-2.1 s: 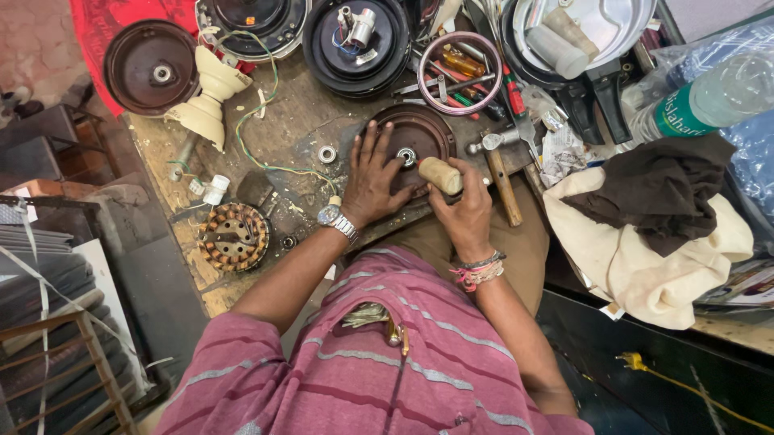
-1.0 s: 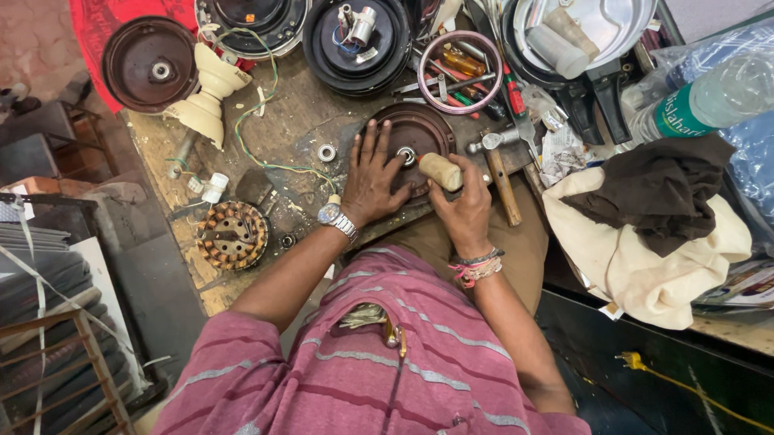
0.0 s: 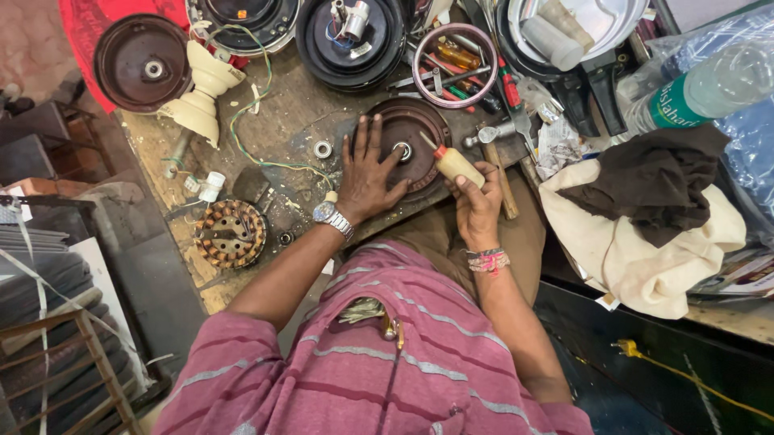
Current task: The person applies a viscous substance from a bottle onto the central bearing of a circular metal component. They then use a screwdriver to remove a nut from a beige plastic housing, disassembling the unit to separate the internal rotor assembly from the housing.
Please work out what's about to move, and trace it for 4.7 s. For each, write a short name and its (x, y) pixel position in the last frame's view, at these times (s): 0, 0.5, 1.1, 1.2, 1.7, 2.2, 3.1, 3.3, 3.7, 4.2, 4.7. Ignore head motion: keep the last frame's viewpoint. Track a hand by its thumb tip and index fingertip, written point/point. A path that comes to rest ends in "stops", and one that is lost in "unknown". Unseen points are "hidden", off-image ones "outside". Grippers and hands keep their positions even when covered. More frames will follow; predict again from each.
small oil bottle with red nozzle: (458, 167) (456, 169) (450, 163) (450, 165) (447, 164) (444, 163) (446, 163) (448, 164) (448, 166) (479, 147) (486, 114)
right hand: (462, 178)/(476, 164) (456, 179)/(474, 163) (442, 171)/(471, 152) (441, 172)/(470, 153) (438, 171)/(465, 152) (434, 169)/(460, 152) (436, 169)/(462, 151) (439, 170)/(468, 152) (438, 173)/(465, 156) (481, 162)/(505, 162) (474, 127)/(509, 101)

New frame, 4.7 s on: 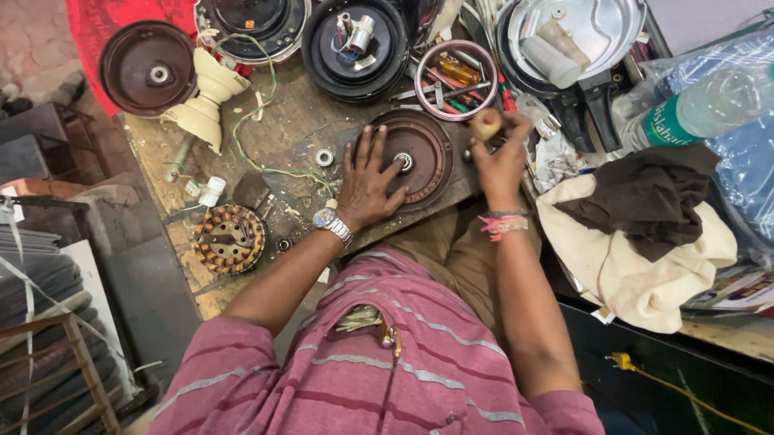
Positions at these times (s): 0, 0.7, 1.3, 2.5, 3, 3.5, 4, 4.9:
right hand: (473, 138)/(507, 113) (468, 162)/(498, 134) (451, 208)/(465, 186) stops

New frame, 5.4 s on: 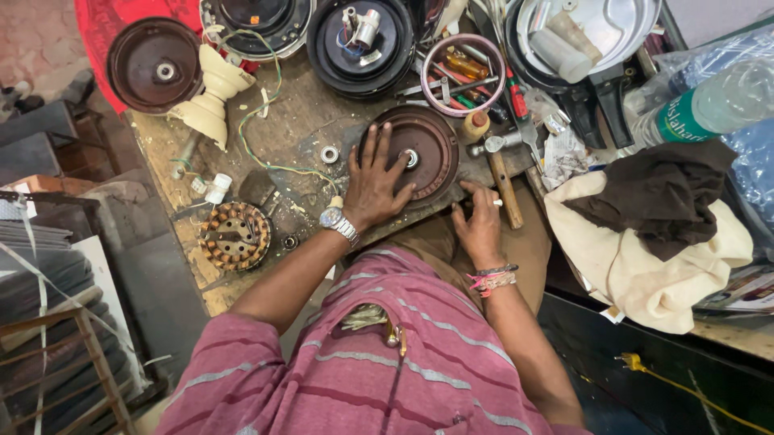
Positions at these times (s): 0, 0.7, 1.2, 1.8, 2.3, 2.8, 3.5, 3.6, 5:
small oil bottle with red nozzle: (475, 124) (475, 124) (474, 126) (476, 147) (470, 161) (450, 165) (447, 166) (459, 163) (475, 121)
right hand: (455, 206)/(464, 184) (465, 189)/(475, 172) (466, 143)/(497, 116) (464, 158)/(487, 134) (457, 170)/(487, 147) (440, 175)/(462, 154) (437, 175)/(459, 153) (447, 169)/(474, 153) (444, 190)/(459, 166)

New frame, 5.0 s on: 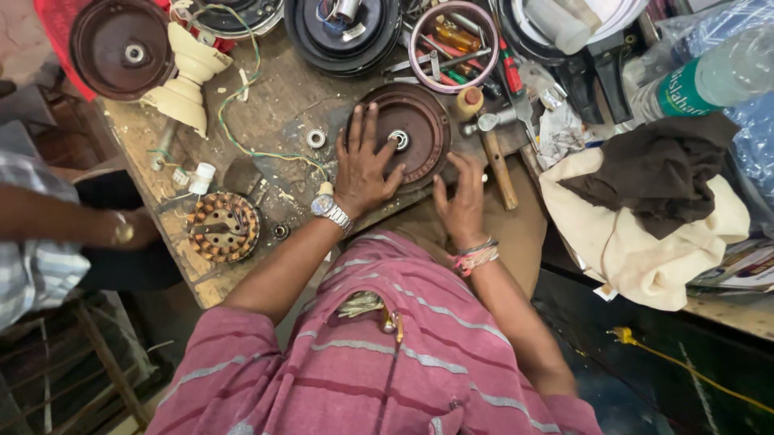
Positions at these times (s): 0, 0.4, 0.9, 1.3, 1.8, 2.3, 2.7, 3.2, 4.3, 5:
dark brown rag: (657, 170) (657, 170) (657, 170) (657, 170) (657, 170) (657, 170) (653, 178) (443, 233) (443, 187) (472, 215)
left hand: (401, 167)/(395, 140) (403, 169)/(394, 139) (401, 171)/(392, 146) (401, 172)/(394, 143) (399, 174)/(390, 149) (403, 177)/(394, 148) (395, 175)/(387, 144) (439, 197)/(459, 232) (434, 193)/(445, 183) (378, 198)/(381, 201)
right hand: (437, 178)/(452, 153) (436, 173)/(448, 152) (436, 174)/(447, 153) (435, 176)/(446, 155) (435, 177)/(445, 156) (569, 161)/(596, 141) (669, 189)/(688, 158) (449, 215)/(463, 195) (429, 236)/(455, 187) (473, 234)/(472, 221)

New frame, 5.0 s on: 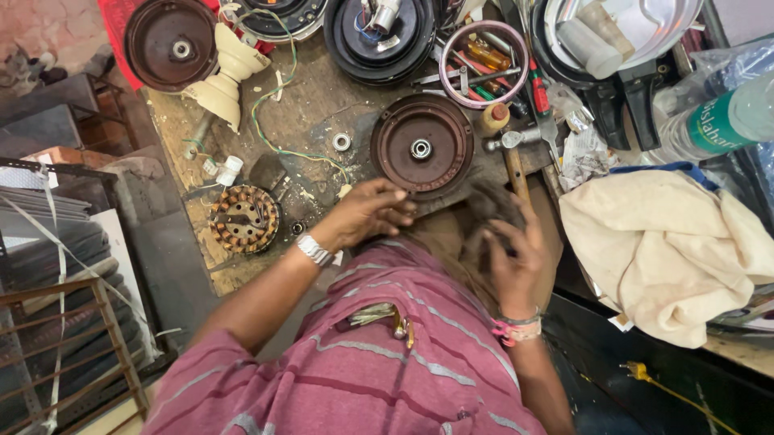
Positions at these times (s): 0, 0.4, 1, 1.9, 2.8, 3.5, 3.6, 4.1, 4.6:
brown round fan motor cover with bearing: (421, 146) (421, 146) (415, 144) (296, 120) (315, 105) stops
brown round fan motor cover with triangular hub: (174, 45) (174, 45) (174, 45) (174, 45) (171, 75) (159, 33) (143, 22) (381, 132) (425, 142)
left hand: (398, 196)/(400, 199) (404, 189)/(409, 194) (414, 177)/(421, 181) (302, 142)/(311, 141) (155, 80)/(167, 98) (130, 18)/(99, 17) (113, 23)/(90, 23) (334, 141)/(326, 130) (391, 155)/(374, 137)
right hand: (490, 239)/(491, 226) (488, 227)/(491, 218) (482, 222)/(487, 214) (482, 226)/(488, 216) (480, 229)/(486, 218) (486, 226)/(492, 218) (487, 225)/(493, 216) (483, 218)/(490, 209) (486, 219)/(494, 209)

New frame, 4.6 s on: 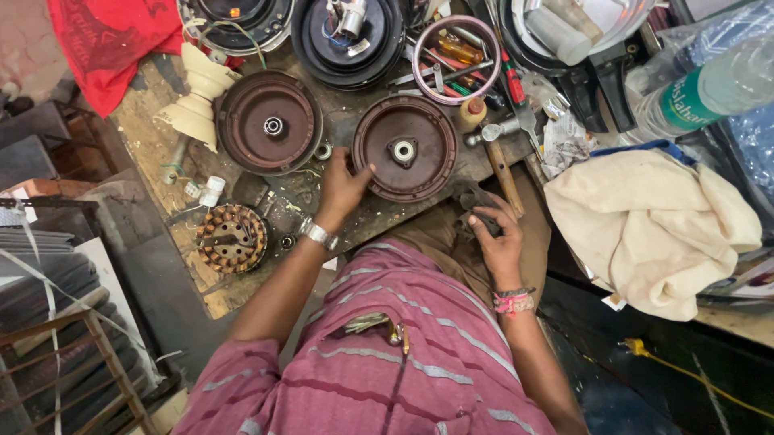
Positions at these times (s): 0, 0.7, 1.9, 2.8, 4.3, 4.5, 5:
small oil bottle with red nozzle: (472, 112) (472, 112) (482, 124) (435, 166) (433, 168) (433, 168) (487, 143)
dark brown rag: (475, 208) (452, 203) (635, 172) stops
left hand: (372, 165)/(354, 149) (456, 198)/(465, 188) (404, 174)/(393, 147) stops
right hand: (472, 220)/(478, 209) (476, 219)/(466, 191) (472, 137)/(496, 116) (429, 175)/(441, 154) (428, 177)/(440, 155) (427, 177)/(440, 155) (487, 155)/(509, 149)

